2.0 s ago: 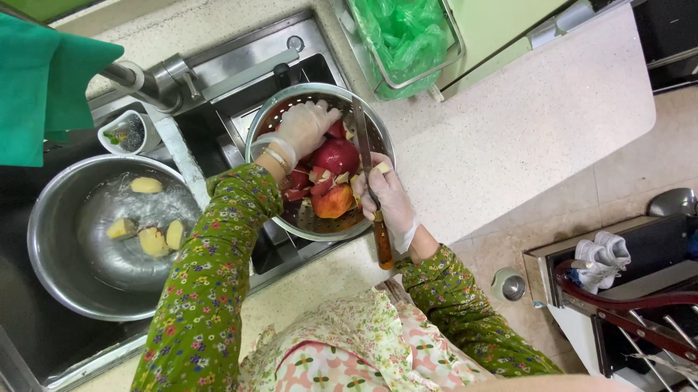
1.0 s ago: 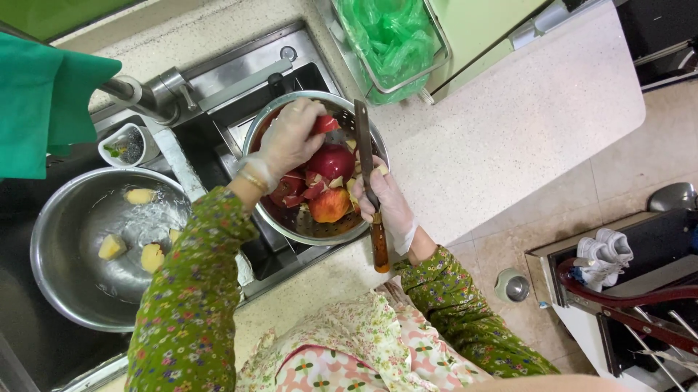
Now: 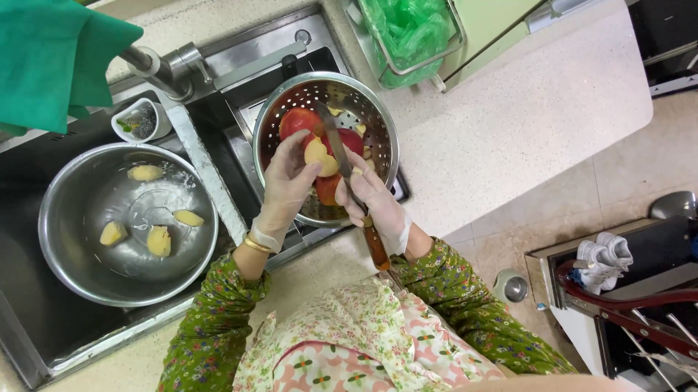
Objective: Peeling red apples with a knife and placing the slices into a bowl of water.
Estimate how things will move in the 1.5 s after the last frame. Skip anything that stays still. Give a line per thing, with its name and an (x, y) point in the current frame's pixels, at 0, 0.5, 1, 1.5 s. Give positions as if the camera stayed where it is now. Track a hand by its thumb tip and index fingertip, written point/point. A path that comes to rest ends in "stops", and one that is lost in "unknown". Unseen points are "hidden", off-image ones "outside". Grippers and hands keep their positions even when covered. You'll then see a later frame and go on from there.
knife with wooden handle: (354, 191) (341, 173) (361, 185) (325, 164)
large apple wedge: (320, 157) (318, 171) (311, 159) (294, 150)
left hand: (321, 166)/(311, 135) (315, 171)/(315, 143) (315, 165)/(317, 140) (304, 150)/(284, 140)
right hand: (354, 176)/(344, 152) (350, 173)/(344, 147) (354, 163)/(354, 137) (328, 181)/(334, 143)

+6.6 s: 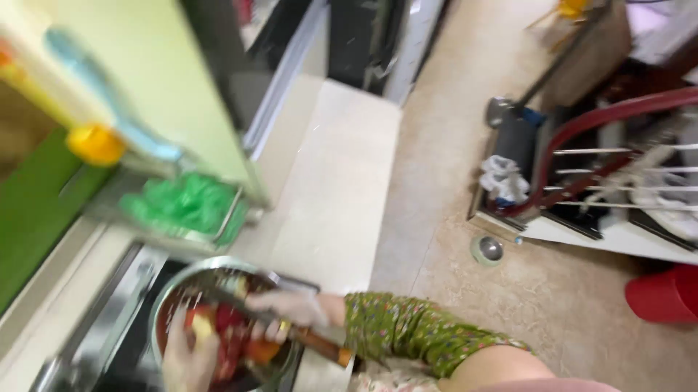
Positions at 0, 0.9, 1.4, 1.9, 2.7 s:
knife with wooden handle: (275, 322) (285, 284) (271, 270) (265, 298) (232, 288)
large apple wedge: (202, 327) outside stops
left hand: (210, 334)/(182, 309) (276, 303)/(282, 295) unknown
right hand: (249, 299)/(247, 316) (262, 264)/(255, 254) (259, 261)/(246, 265) (243, 283)/(230, 284) (233, 298)/(219, 259)

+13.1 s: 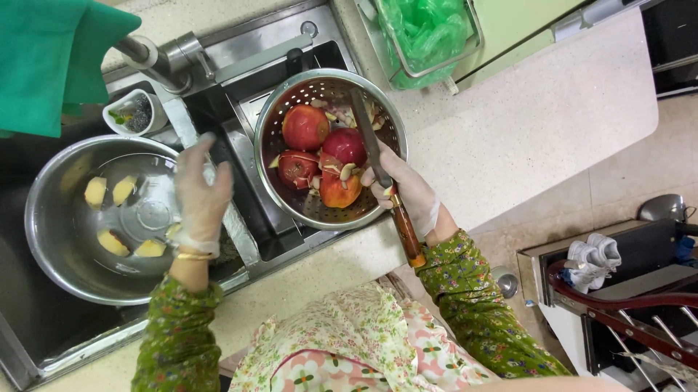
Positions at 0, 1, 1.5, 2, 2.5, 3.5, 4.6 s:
knife with wooden handle: (384, 180) (392, 178) (364, 193) (357, 188) (350, 182) (368, 181) (368, 168)
red apple: (305, 126) (315, 115) (319, 125) (320, 131) (321, 137) (342, 159) hidden
left hand: (224, 169)/(212, 140) (321, 146)/(311, 96) (318, 132)/(332, 110) unknown
right hand: (387, 151)/(369, 160) (401, 156)/(374, 142) (363, 164)/(353, 128) (366, 156)/(352, 124) (356, 197)/(354, 153) (357, 185)/(354, 150) (376, 149)/(358, 142)

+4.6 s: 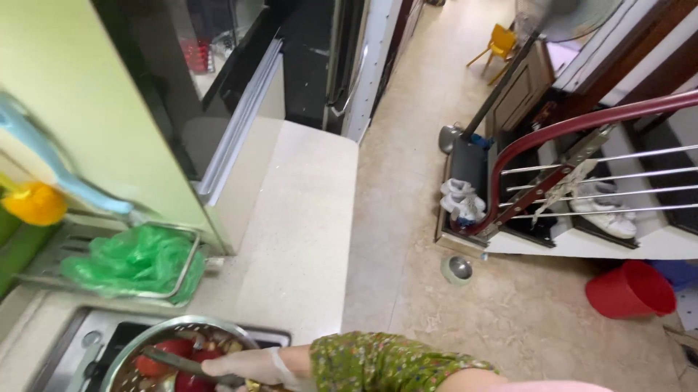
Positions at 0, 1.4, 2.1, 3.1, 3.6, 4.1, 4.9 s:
knife with wooden handle: (224, 377) outside (246, 374) outside (246, 389) outside outside
red-skinned apple quarter: hidden hidden hidden hidden (185, 388) (150, 376) (150, 376)
left hand: (168, 383)/(149, 353) outside outside outside outside outside outside
right hand: (205, 365)/(201, 371) outside/(185, 378) (218, 361)/(227, 383) outside/(201, 384) (223, 375)/outside outside outside

